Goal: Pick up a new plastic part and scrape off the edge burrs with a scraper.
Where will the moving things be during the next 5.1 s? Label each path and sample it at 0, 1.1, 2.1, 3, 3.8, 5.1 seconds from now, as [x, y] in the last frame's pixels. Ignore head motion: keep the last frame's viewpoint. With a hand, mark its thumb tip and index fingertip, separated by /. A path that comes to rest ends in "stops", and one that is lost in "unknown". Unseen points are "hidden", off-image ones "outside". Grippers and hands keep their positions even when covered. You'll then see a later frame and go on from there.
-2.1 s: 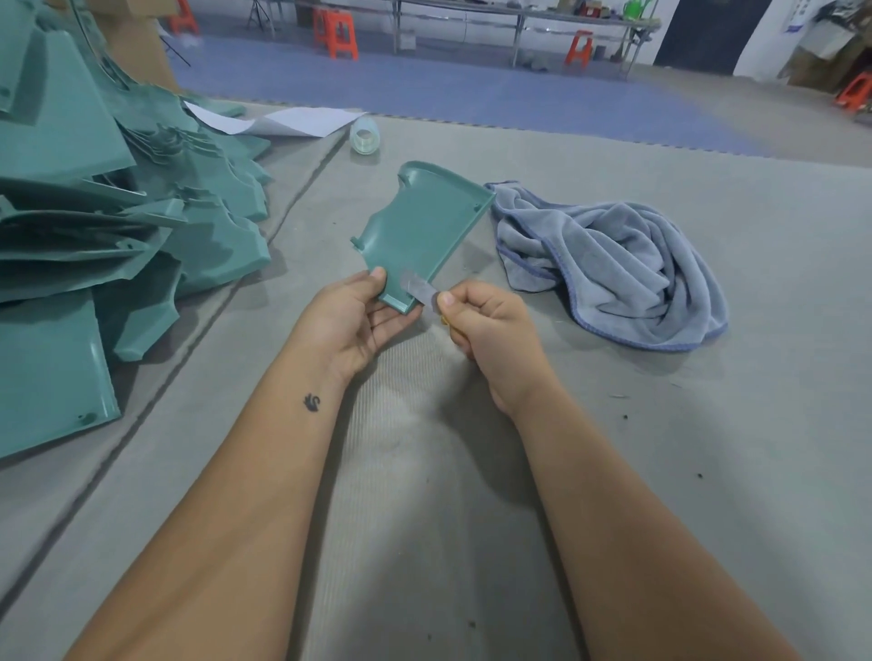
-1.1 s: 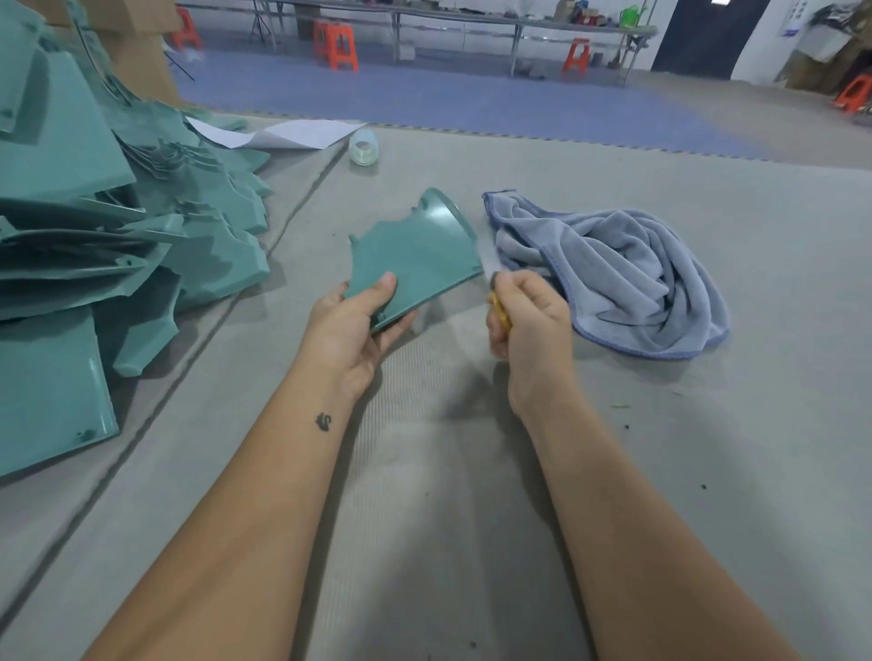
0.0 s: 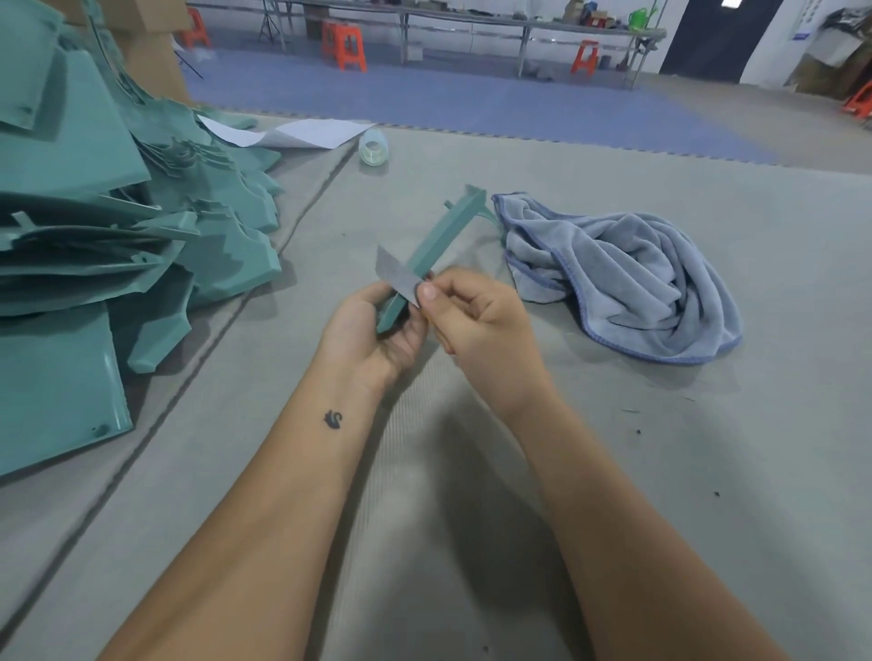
green plastic part with long thin arm: [436, 248] [423, 251] [423, 252] stops
yellow-handled scraper: [413, 289] [451, 299] [454, 312] [522, 271] [478, 292] [466, 284]
left hand: [406, 277]/[433, 275] [403, 275]/[401, 261] [400, 276]/[401, 262] [388, 278]/[397, 264] stops
right hand: [424, 289]/[419, 315] [463, 295]/[473, 325] [457, 301]/[464, 327] [530, 258]/[499, 278] [484, 279]/[476, 318] [476, 285]/[476, 323]

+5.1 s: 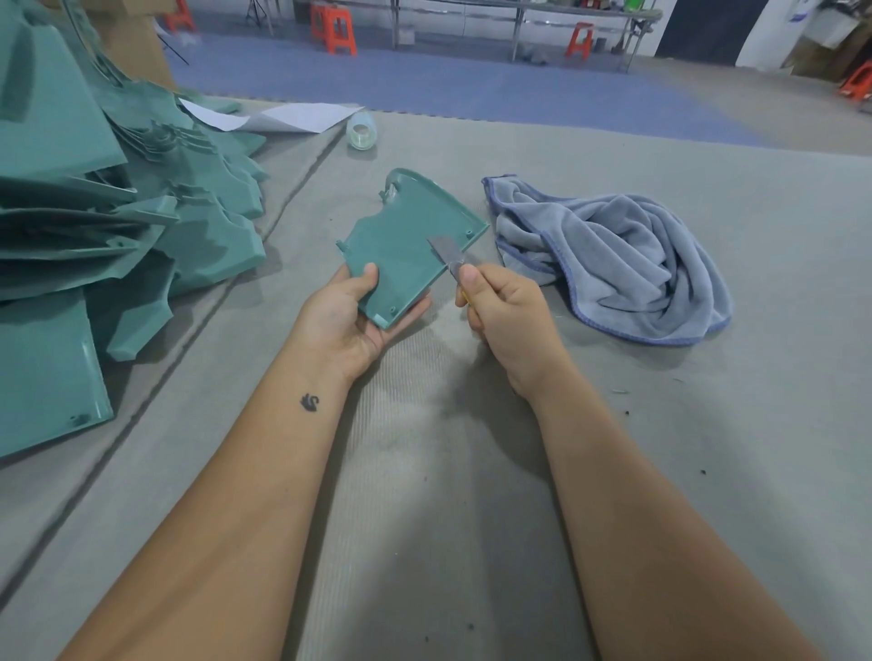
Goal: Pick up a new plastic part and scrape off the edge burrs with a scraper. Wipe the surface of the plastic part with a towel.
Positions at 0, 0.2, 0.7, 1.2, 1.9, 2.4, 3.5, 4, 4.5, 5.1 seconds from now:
green plastic part with long thin arm: [409, 241] [410, 241] [409, 236] [404, 235] [400, 224] [402, 231] [430, 337] [409, 344] [383, 275] [361, 268]
yellow-handled scraper: [455, 267] [456, 268] [438, 278] [421, 288] [419, 316] [526, 251] [519, 330] stops
blue-grey towel: [613, 262] [613, 262] [613, 262] [613, 262] [613, 262] [613, 262] [615, 245] [615, 253] [589, 227] [544, 287]
left hand: [377, 268]/[387, 243] [377, 268]/[386, 244] [378, 269]/[387, 243] [373, 263]/[384, 242] [379, 258]/[379, 229] [377, 263]/[381, 218] [418, 307]/[360, 288] [402, 308]/[331, 259] [350, 246]/[363, 229] [338, 242]/[394, 237]
right hand: [465, 268]/[466, 306] [462, 270]/[462, 307] [451, 276]/[453, 312] [438, 290]/[440, 324] [425, 318]/[431, 333] [525, 248]/[520, 255] [587, 310]/[605, 304] [578, 318]/[611, 293] [678, 204]/[673, 202] [390, 287]/[370, 246]

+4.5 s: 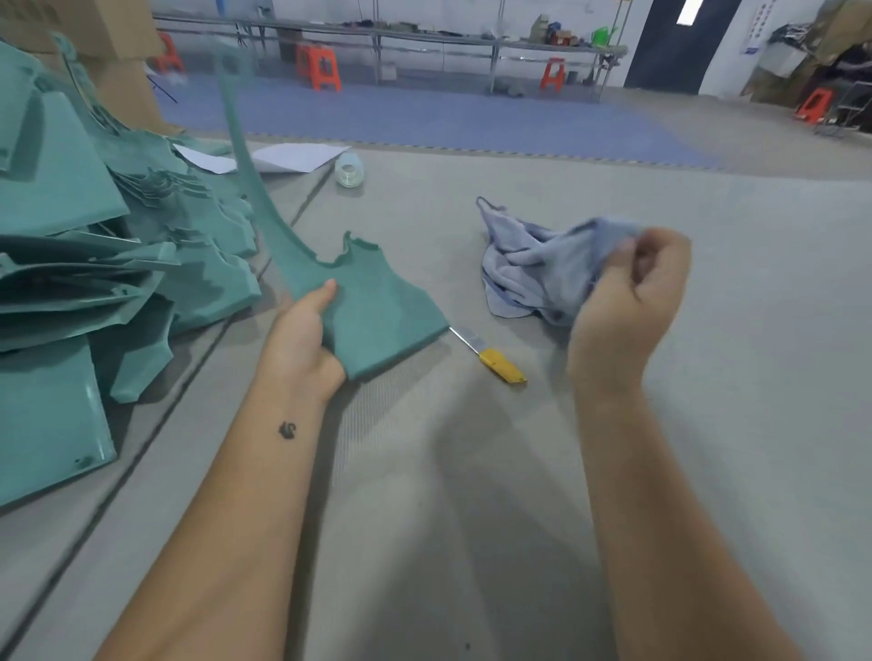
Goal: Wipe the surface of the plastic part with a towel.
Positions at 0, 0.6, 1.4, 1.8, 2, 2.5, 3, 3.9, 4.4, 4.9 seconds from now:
green plastic part with long thin arm: [373, 311] [352, 305] [387, 337] [412, 335] [412, 327] [347, 281] [400, 309] [472, 266] [516, 298] [481, 264]
blue-grey towel: [559, 266] [521, 321] [526, 318] [545, 315] [550, 318] [514, 328] [547, 327] [550, 308] [567, 313] [553, 297]
left hand: [341, 285]/[354, 269] [330, 281]/[383, 275] [354, 264]/[388, 265] [377, 272]/[412, 280] [367, 267]/[400, 271] [334, 284]/[362, 271] [362, 282]/[383, 263] [411, 296]/[418, 345] [406, 241]/[419, 226] [430, 359]/[421, 366]
right hand: [635, 244]/[631, 243] [380, 322]/[361, 285] [380, 284]/[428, 262] [433, 254]/[444, 293] [454, 273]/[453, 291] [360, 296]/[345, 285] [443, 284]/[465, 243] [546, 251]/[529, 281] [586, 250]/[584, 291] [558, 236]/[543, 251]

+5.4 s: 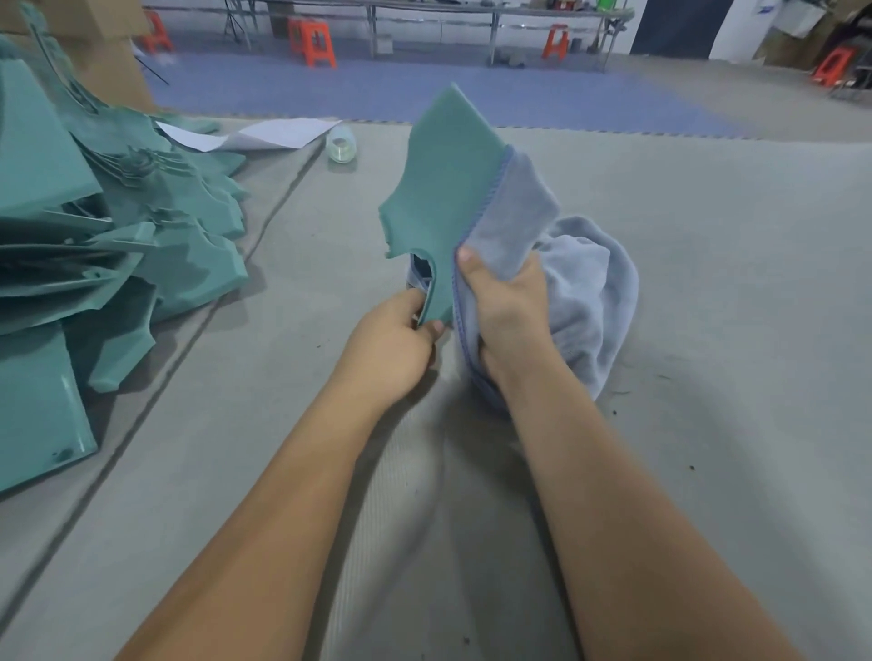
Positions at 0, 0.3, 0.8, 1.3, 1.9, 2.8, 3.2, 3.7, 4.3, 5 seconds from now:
green plastic part with long thin arm: [446, 191] [465, 191] [401, 193] [438, 189] [437, 164] [177, 195] [252, 216] [258, 178] [250, 205] [220, 196]
blue-grey towel: [556, 279] [573, 277] [542, 302] [549, 307] [550, 307] [529, 307] [532, 318] [530, 306] [537, 306] [527, 304]
left hand: [435, 321]/[442, 324] [439, 316]/[446, 322] [429, 325]/[447, 322] [441, 326]/[455, 323] [343, 247]/[370, 290] [174, 237]/[178, 240] [338, 243]/[362, 247] [371, 209]/[393, 208] [345, 211]/[364, 202] [323, 195]/[345, 191]
right hand: [458, 254]/[470, 237] [520, 214]/[497, 234] [428, 219]/[427, 208] [448, 258]/[458, 248] [461, 266]/[450, 272] [398, 316]/[403, 327] [409, 279]/[405, 299] [428, 301]/[416, 312] [436, 289]/[431, 310] [419, 280]/[419, 319]

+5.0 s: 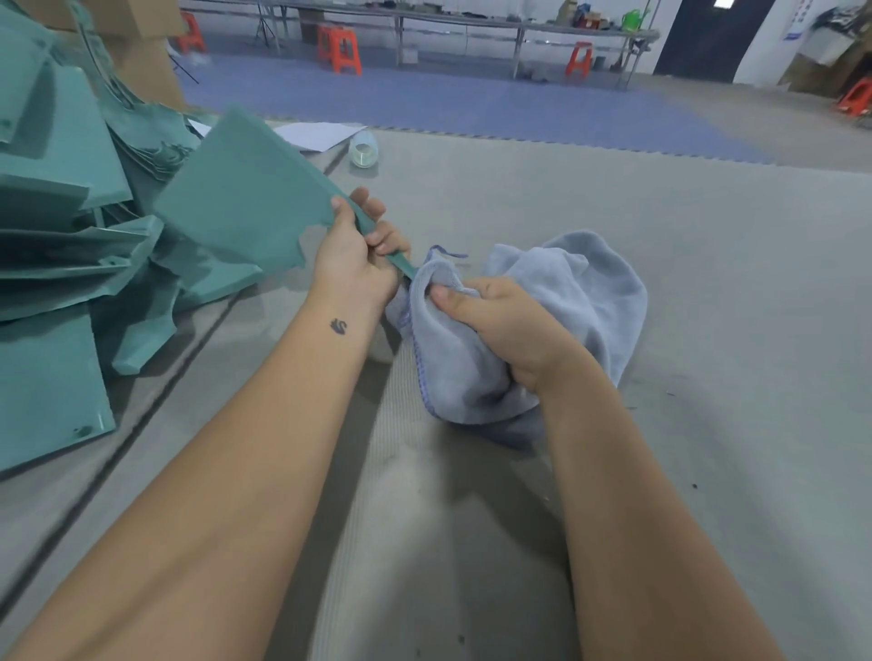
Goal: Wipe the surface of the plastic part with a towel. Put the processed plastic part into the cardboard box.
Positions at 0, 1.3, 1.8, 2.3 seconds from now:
green plastic part with long thin arm: [249, 194] outside outside hidden
blue-grey towel: [538, 313] [645, 404] stops
left hand: [345, 197]/[367, 195] outside outside outside
right hand: [433, 285]/[431, 322] outside outside outside

